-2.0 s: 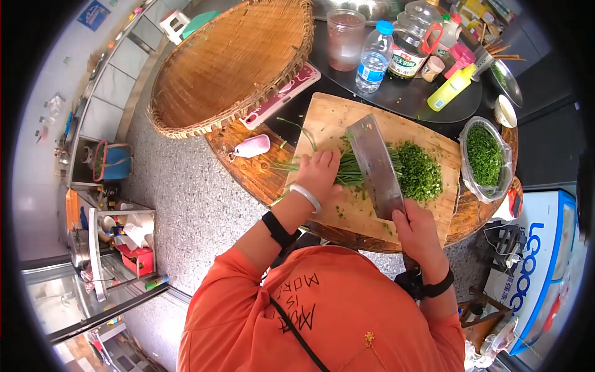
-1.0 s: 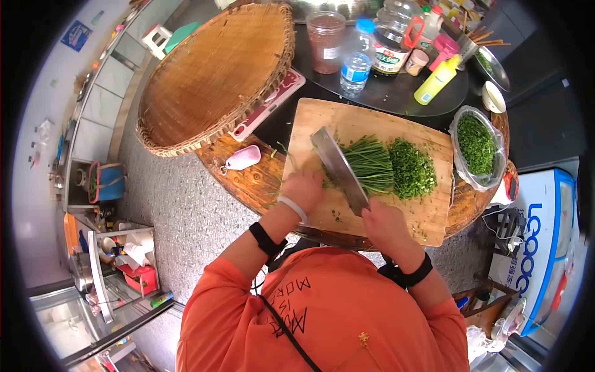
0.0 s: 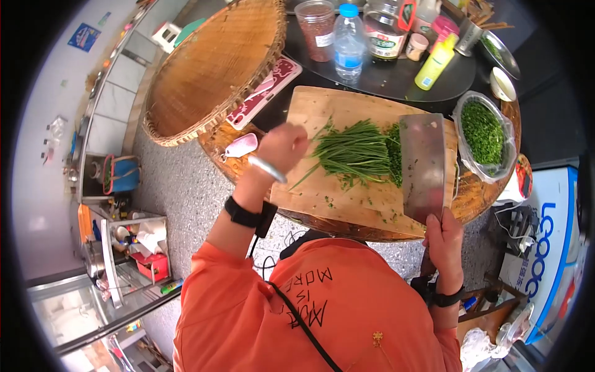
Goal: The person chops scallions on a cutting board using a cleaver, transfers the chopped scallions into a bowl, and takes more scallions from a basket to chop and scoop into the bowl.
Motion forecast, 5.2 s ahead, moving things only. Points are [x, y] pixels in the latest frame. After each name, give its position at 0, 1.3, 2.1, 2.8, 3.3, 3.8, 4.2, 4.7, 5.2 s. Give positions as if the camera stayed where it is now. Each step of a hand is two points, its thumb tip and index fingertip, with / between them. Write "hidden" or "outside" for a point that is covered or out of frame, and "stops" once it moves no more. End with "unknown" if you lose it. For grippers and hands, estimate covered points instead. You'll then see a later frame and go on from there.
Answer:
steel cleaver: [423, 167] [339, 178] [434, 179] [434, 186] [441, 188] [434, 181] [429, 175] [397, 154] [400, 159]
bunch of scallion stalks: [353, 152] [353, 152] [368, 157] [366, 160] [357, 153] [361, 148] [361, 153] [355, 155] [357, 154]
left hand: [305, 141]/[302, 140] [314, 171]/[310, 166] [369, 130]/[371, 128] [385, 130]/[382, 128] [355, 114]/[351, 110] [366, 175]/[373, 126] [373, 171]/[369, 127] [371, 169]/[369, 139] [372, 169]/[374, 139]
right hand: [430, 218]/[432, 224] [366, 214]/[372, 214] [435, 231]/[438, 238] [437, 235]/[441, 243] [443, 236]/[445, 242] unknown

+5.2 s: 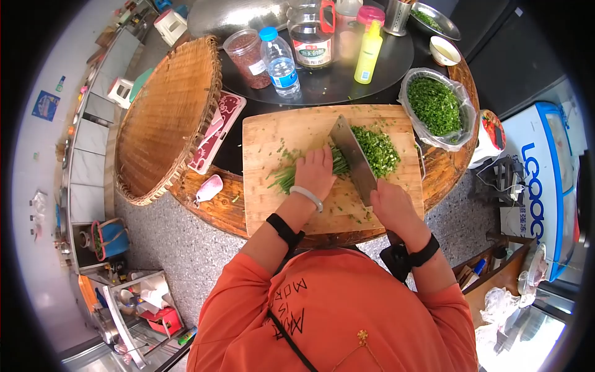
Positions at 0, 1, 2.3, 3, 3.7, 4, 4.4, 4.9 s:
steel cleaver: [354, 160] [346, 151] [343, 145] [337, 145] [372, 145] [387, 147] [401, 157] [407, 159]
bunch of scallion stalks: [314, 167] [308, 175] [304, 174] [303, 176] [314, 172] [321, 176] [318, 174] [316, 171]
left hand: [333, 176]/[326, 147] [337, 157]/[334, 157] [332, 157]/[330, 155] [333, 158]/[329, 154] [334, 181]/[331, 148] [325, 153]/[328, 134] [309, 154]/[318, 149] [366, 184]/[366, 181]
right hand: [375, 195]/[378, 196] [368, 181]/[372, 182] [364, 177]/[371, 179] [357, 176]/[361, 179] [393, 184]/[399, 191] [404, 193]/[409, 198] [414, 200]/[419, 208] [420, 203]/[425, 209]

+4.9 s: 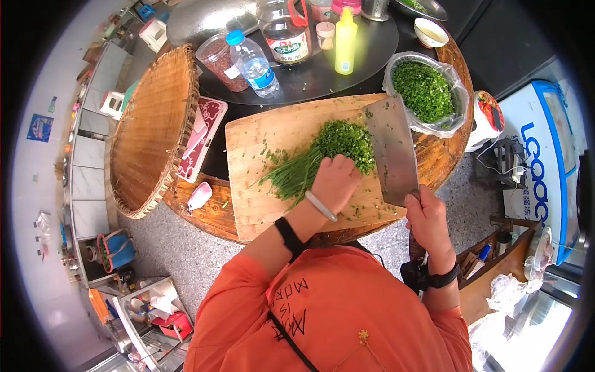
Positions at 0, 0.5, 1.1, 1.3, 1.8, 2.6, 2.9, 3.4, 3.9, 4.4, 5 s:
steel cleaver: [391, 152] [357, 153] [364, 151] [346, 157] [319, 148] [315, 146] [323, 154] [313, 147] [309, 148] [310, 146] [306, 149]
bunch of scallion stalks: [297, 172] [291, 173] [296, 172] [295, 173] [289, 175] [288, 175] [289, 176] [288, 176] [282, 178] stops
left hand: [351, 180]/[350, 177] [316, 161]/[311, 152] [310, 155]/[310, 153] [308, 162]/[306, 157] [316, 155]/[313, 155] [314, 155]/[311, 154] [313, 157]/[310, 153] [313, 158]/[309, 154] [308, 162]/[305, 160] stops
right hand: [408, 198]/[415, 204] [386, 196]/[394, 199] [388, 196]/[396, 201] [376, 198]/[385, 202] [345, 182]/[354, 183] [340, 182]/[348, 182] [348, 183]/[354, 185] [336, 184]/[343, 183] [335, 183]/[345, 182] [334, 178]/[343, 176] [330, 181]/[339, 183]

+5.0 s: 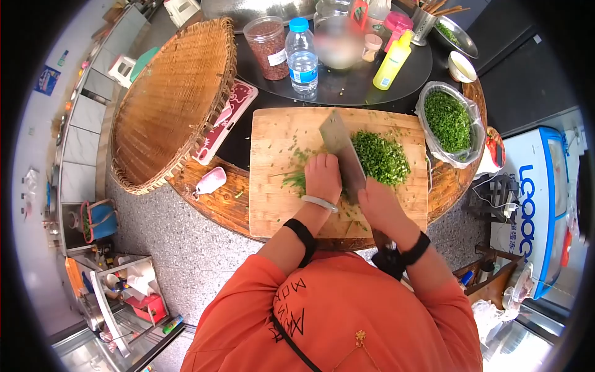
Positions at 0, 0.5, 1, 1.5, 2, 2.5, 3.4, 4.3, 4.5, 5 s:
steel cleaver: [343, 155] [396, 143] [412, 158] [423, 164] [394, 163] [348, 175] [345, 161] [355, 165] [348, 171] [341, 156]
bunch of scallion stalks: [306, 179] [309, 180] [317, 181] [323, 184] [324, 186] [320, 186] [322, 180] [325, 180] [321, 181] [320, 182]
left hand: [334, 167]/[333, 163] [351, 201]/[345, 168] [367, 209]/[371, 199] [337, 138]/[341, 135] [320, 173]/[323, 161] [328, 192]/[325, 167] [334, 185]/[331, 163] [334, 174]/[331, 164] stops
right hand: [363, 191]/[369, 194] [409, 189]/[412, 191] [423, 202]/[426, 212] [431, 210]/[431, 219] [409, 212]/[412, 215] [370, 210]/[376, 211] [367, 198]/[373, 198] [378, 205]/[385, 205] [370, 205]/[377, 205] [362, 194]/[370, 194]

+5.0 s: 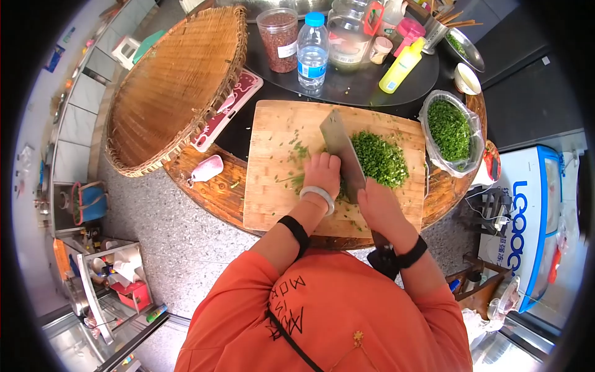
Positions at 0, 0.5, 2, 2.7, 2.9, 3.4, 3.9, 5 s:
steel cleaver: [343, 154] [345, 151] [331, 154] [368, 139] [378, 148] [390, 155] [394, 154] [340, 177]
left hand: [333, 169]/[334, 165] [333, 169]/[331, 165] [325, 176]/[324, 169] [329, 187]/[324, 167] [330, 196]/[324, 164] [339, 194]/[330, 155] [305, 165]/[317, 155] [322, 193]/[322, 174]
right hand: [362, 193]/[369, 195] [364, 189]/[370, 192] [352, 194]/[359, 196] [384, 184]/[387, 188] [393, 194]/[398, 198] [402, 200]/[405, 203] [407, 201]/[411, 208] [368, 216]/[376, 217]

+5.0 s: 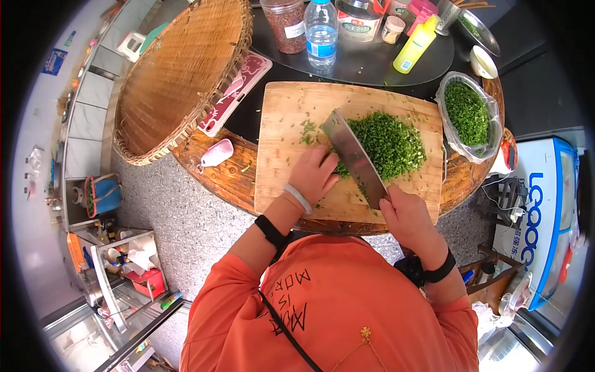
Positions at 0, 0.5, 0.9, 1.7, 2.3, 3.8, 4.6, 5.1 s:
steel cleaver: [354, 158] [349, 148] [346, 150] [353, 158] [346, 167] [335, 165] [342, 149] [333, 176]
bunch of scallion stalks: [329, 167] [328, 163] [330, 167] [328, 168] [326, 173] [319, 179] [314, 178] [313, 181]
left hand: [335, 176]/[335, 156] [334, 176]/[336, 168] [333, 173]/[335, 166] [333, 180]/[329, 159] [331, 178]/[333, 173] [324, 183]/[326, 179] [324, 188]/[314, 170] [322, 185]/[319, 175]
right hand: [383, 200]/[392, 202] [375, 188]/[380, 188] [371, 190]/[378, 190] [382, 203]/[389, 205] [371, 202]/[378, 199] [364, 203]/[372, 202] [371, 193]/[379, 191] [363, 209]/[371, 207]

